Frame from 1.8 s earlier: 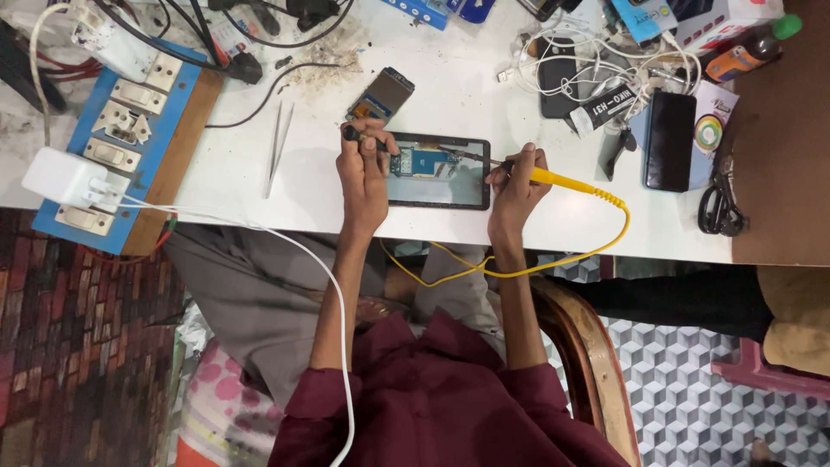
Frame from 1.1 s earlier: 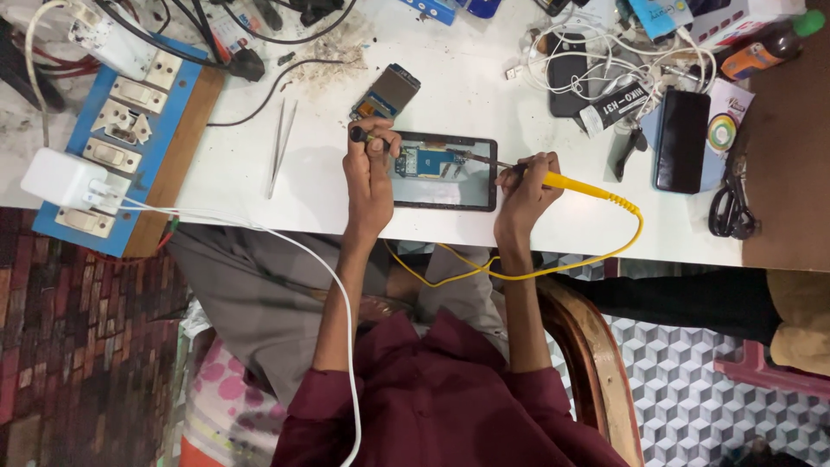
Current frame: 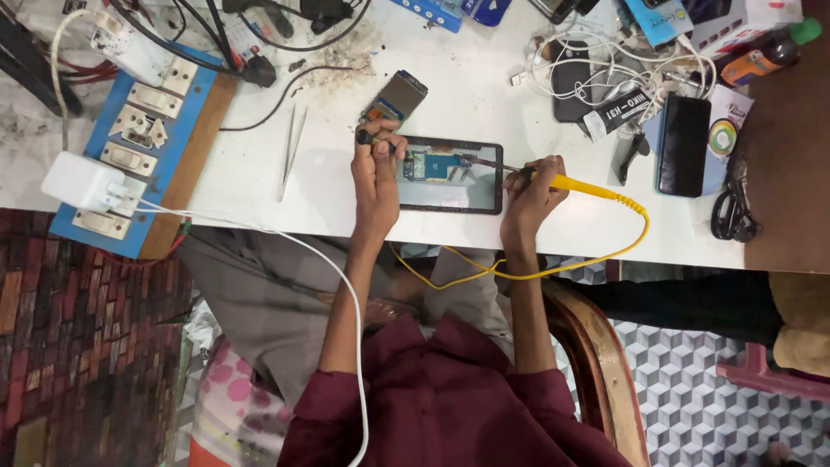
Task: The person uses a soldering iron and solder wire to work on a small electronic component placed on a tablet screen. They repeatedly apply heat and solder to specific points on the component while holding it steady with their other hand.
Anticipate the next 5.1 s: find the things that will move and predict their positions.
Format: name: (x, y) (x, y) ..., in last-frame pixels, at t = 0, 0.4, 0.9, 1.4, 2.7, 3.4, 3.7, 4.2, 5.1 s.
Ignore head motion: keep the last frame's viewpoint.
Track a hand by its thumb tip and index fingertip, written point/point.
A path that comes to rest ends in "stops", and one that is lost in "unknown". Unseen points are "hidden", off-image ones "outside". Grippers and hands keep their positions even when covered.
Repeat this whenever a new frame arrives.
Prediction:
yellow soldering iron: (559, 182) (558, 180) (559, 180) (559, 180) (558, 183) (556, 184) (553, 195) (572, 195) (567, 189)
right hand: (552, 157)/(533, 171) (550, 157)/(530, 171) (550, 156)/(530, 171) (556, 154)/(532, 170) (546, 154)/(528, 172) (537, 170)/(549, 165) (536, 186)/(545, 180) (563, 180)/(565, 178) (560, 177)/(551, 171)

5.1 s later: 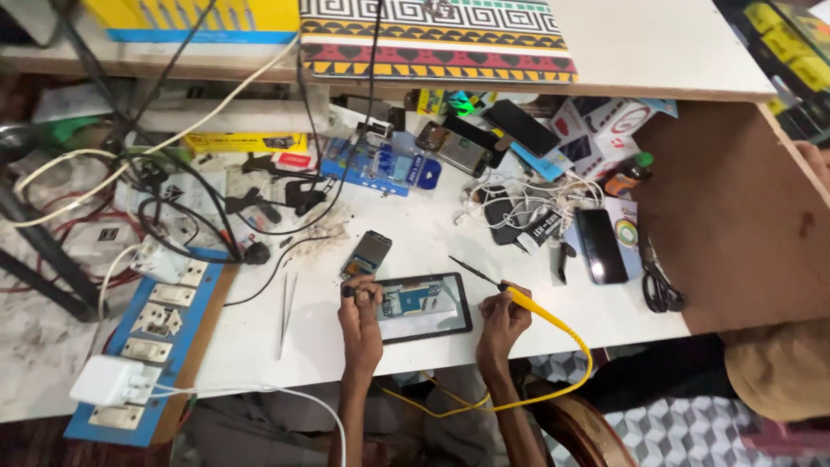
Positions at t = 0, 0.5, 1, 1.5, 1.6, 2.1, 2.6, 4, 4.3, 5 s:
yellow soldering iron: (519, 297) (522, 301) (518, 293) (510, 298) (509, 304) (506, 300) (498, 299) (496, 297) stops
right hand: (509, 289)/(502, 285) (516, 293)/(504, 286) (507, 280)/(500, 283) (496, 284)/(491, 290) (493, 287)/(492, 300) (489, 286)/(484, 297) (475, 284)/(469, 295) (476, 286)/(466, 293) (473, 287)/(463, 291) (470, 289)/(462, 291)

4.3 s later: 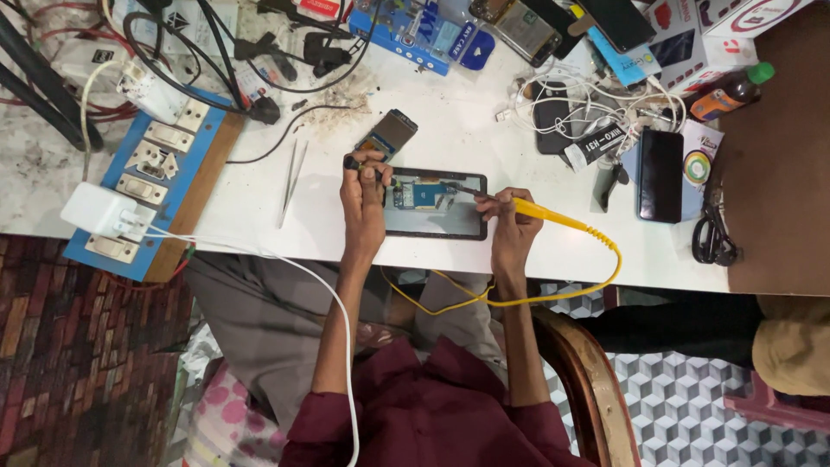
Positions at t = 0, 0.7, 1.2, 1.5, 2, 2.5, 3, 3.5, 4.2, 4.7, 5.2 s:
yellow soldering iron: (528, 208) (525, 208) (524, 208) (523, 209) (523, 214) (533, 210) (549, 216) (535, 209) (536, 210) (537, 211) (532, 218)
right hand: (508, 193)/(495, 197) (504, 195)/(494, 196) (504, 196)/(494, 197) (503, 192)/(490, 198) (502, 191)/(485, 202) (518, 193)/(514, 190) (537, 204)/(519, 201) (533, 190)/(521, 203) (536, 193)/(523, 204) (530, 194)/(520, 207) (525, 200)/(511, 209)

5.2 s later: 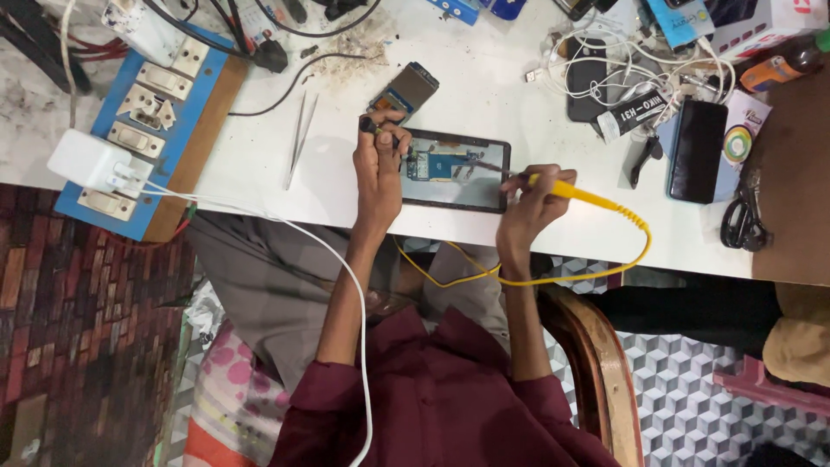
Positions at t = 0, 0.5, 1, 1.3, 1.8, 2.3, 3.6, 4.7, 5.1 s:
yellow soldering iron: (559, 188) (562, 183) (561, 182) (559, 186) (545, 188) (571, 173) (567, 166) (563, 173) (567, 174)
right hand: (554, 168)/(536, 177) (562, 166)/(545, 176) (559, 162)/(542, 178) (552, 165)/(540, 180) (529, 160)/(526, 180) (554, 155)/(551, 168) (547, 148)/(544, 161) (538, 154)/(540, 166) (548, 154)/(547, 166)

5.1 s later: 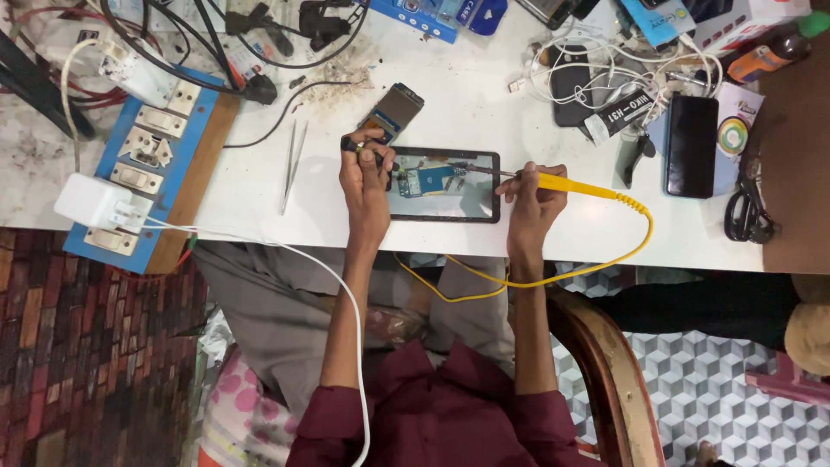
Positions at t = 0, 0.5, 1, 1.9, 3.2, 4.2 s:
right hand: (531, 163)/(530, 175) (524, 164)/(526, 174) (512, 169)/(521, 182) (544, 165)/(540, 185) (534, 165)/(531, 183) (517, 166)/(520, 183)

